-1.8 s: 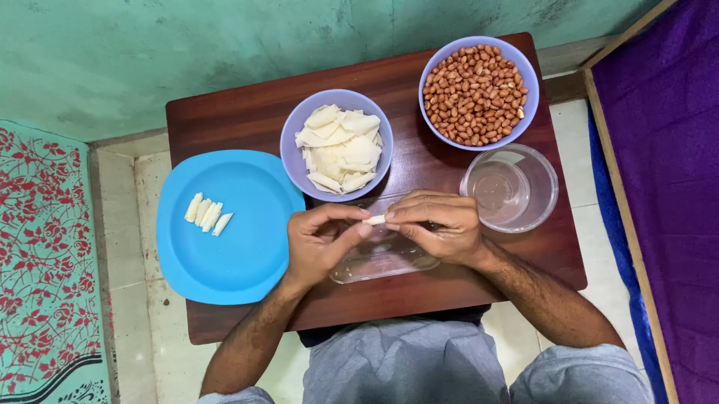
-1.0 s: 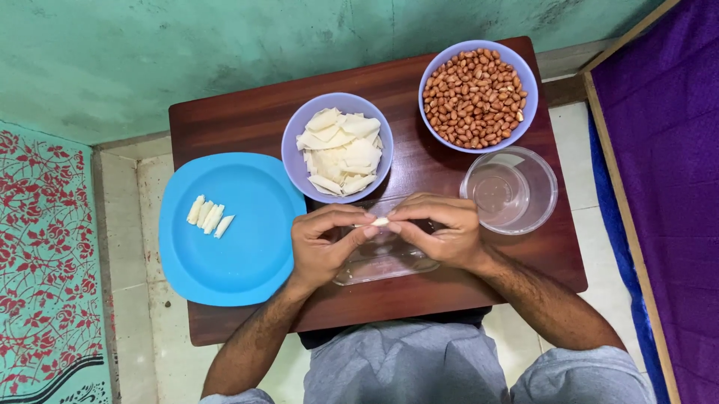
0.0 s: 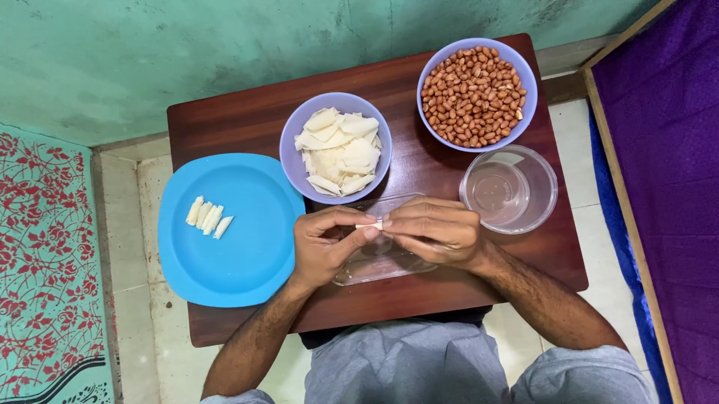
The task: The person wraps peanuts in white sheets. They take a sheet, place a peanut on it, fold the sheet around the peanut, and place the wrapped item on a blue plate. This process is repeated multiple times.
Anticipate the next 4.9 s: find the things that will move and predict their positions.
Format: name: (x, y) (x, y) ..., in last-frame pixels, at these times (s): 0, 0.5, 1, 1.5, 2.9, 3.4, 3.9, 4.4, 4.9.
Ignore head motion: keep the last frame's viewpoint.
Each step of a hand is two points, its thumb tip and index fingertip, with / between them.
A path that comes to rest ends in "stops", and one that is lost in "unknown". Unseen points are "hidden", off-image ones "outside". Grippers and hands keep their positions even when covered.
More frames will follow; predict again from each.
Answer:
left hand: (375, 233)/(370, 222) (376, 236)/(371, 224) (377, 238)/(373, 232) (373, 237)/(367, 231) (376, 231)/(372, 220) (374, 228)/(370, 220) (363, 224)/(358, 217) stops

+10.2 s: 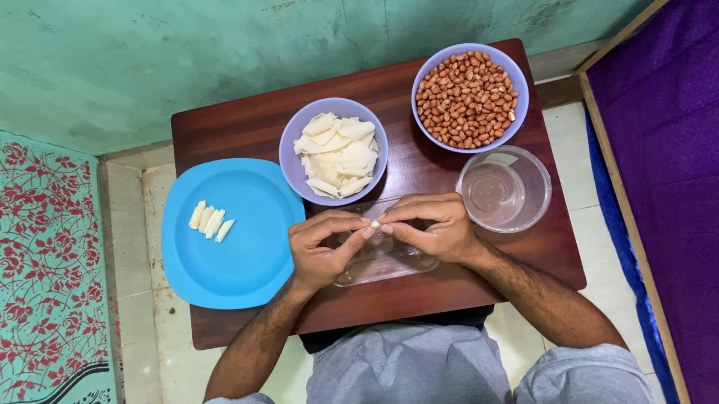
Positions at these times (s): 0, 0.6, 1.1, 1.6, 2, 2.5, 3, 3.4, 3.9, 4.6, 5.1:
rolled white wrap: (375, 224) (375, 222) (371, 218) (312, 258) (233, 279) (209, 263) (202, 259) (204, 259) (203, 259) (202, 255) (195, 249)
left hand: (368, 228)/(365, 225) (370, 227)/(365, 220) (366, 224)/(363, 219) (305, 261)/(306, 260) (227, 285)/(224, 283) (203, 273)/(199, 272) (198, 269)/(194, 269) (199, 270)/(194, 270) (200, 269)/(195, 268) (197, 264)/(194, 262) (283, 202)/(278, 190)
right hand: (387, 228)/(385, 225) (387, 225)/(386, 222) (381, 220)/(380, 217) (320, 259)/(314, 256) (242, 273)/(239, 275) (210, 256)/(212, 259) (203, 253)/(205, 256) (207, 255)/(205, 254) (206, 256)/(206, 256) (207, 251)/(203, 250) (320, 175)/(317, 163)

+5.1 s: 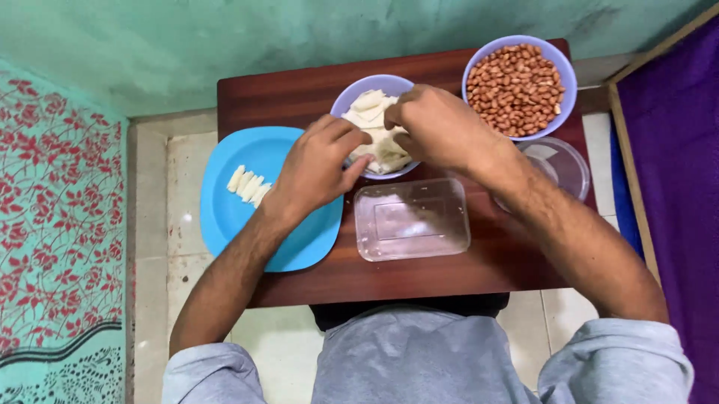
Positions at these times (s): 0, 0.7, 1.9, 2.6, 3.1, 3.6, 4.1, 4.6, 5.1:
thin white sheet: hidden hidden hidden (380, 115) (389, 114) (391, 123) (388, 127) (386, 121) (389, 127)
left hand: (366, 157)/(366, 142) (377, 144)/(376, 133) (350, 164)/(350, 144) (380, 129)/(380, 109) (388, 120)/(382, 105) (387, 127)/(377, 119) (383, 133)/(377, 126) (378, 118)/(376, 108) (382, 124)/(379, 114)
right hand: (400, 140)/(399, 128) (403, 133)/(403, 133) (368, 170)/(371, 162) (393, 124)/(390, 118) (394, 130)/(390, 111) (398, 127)/(401, 117) (401, 120)/(397, 113) (398, 114)/(395, 103) (401, 120)/(397, 110)

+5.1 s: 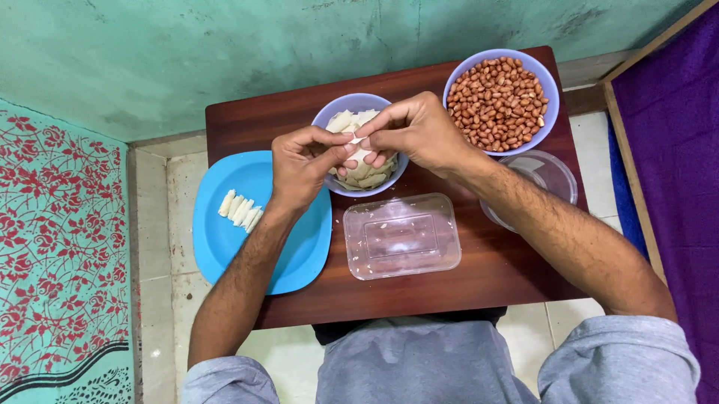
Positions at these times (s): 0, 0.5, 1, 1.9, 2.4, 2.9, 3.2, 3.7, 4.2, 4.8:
thin white sheet: (359, 150) (376, 176) (407, 218) (410, 208) (419, 221) (419, 223) (419, 226) (419, 221) stops
left hand: (353, 147)/(349, 137) (367, 164)/(366, 157) (402, 215)/(397, 206) (395, 204)/(392, 196) (410, 218)/(410, 209) (408, 223)/(407, 215) (406, 225)/(405, 217) (409, 225)/(407, 218) (408, 214)/(405, 211) (412, 218)/(408, 207)
right hand: (370, 143)/(365, 133) (385, 167)/(378, 159) (408, 221)/(401, 212) (418, 215)/(416, 201) (427, 218)/(425, 211) (429, 222)/(423, 214) (429, 223)/(423, 215) (429, 220)/(426, 209) (421, 224)/(423, 213) (423, 220)/(426, 210)

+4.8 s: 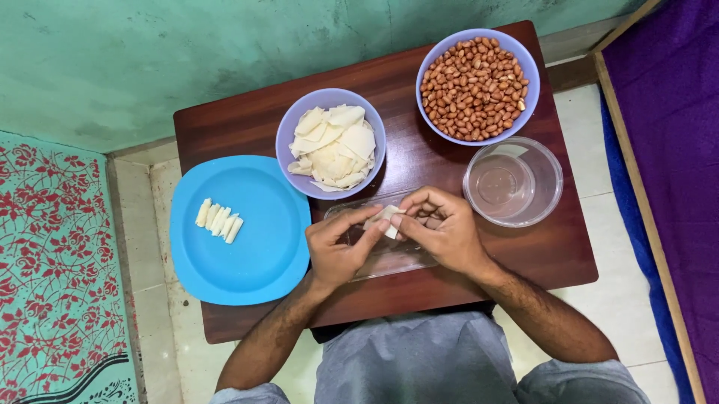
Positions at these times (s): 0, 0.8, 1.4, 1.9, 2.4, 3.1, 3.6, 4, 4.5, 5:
thin white sheet: (389, 221) (387, 222) (395, 221) (396, 219) (410, 217) (433, 214) stops
left hand: (383, 222)/(378, 211) (371, 215)/(376, 215) (389, 231)/(389, 227) (394, 235)/(390, 225) (435, 208)/(423, 201) (457, 99)/(475, 68) (481, 86)/(498, 70) (494, 125)/(501, 76) (478, 91)/(486, 81) (488, 107)/(491, 94)
right hand: (397, 221)/(399, 209) (401, 225)/(397, 227) (406, 236)/(405, 233) (409, 236)/(404, 233) (504, 134)/(494, 123) (517, 97)/(513, 79) (537, 71)/(524, 58) (542, 66)/(522, 51) (533, 110)/(535, 99) (511, 90)/(510, 86)

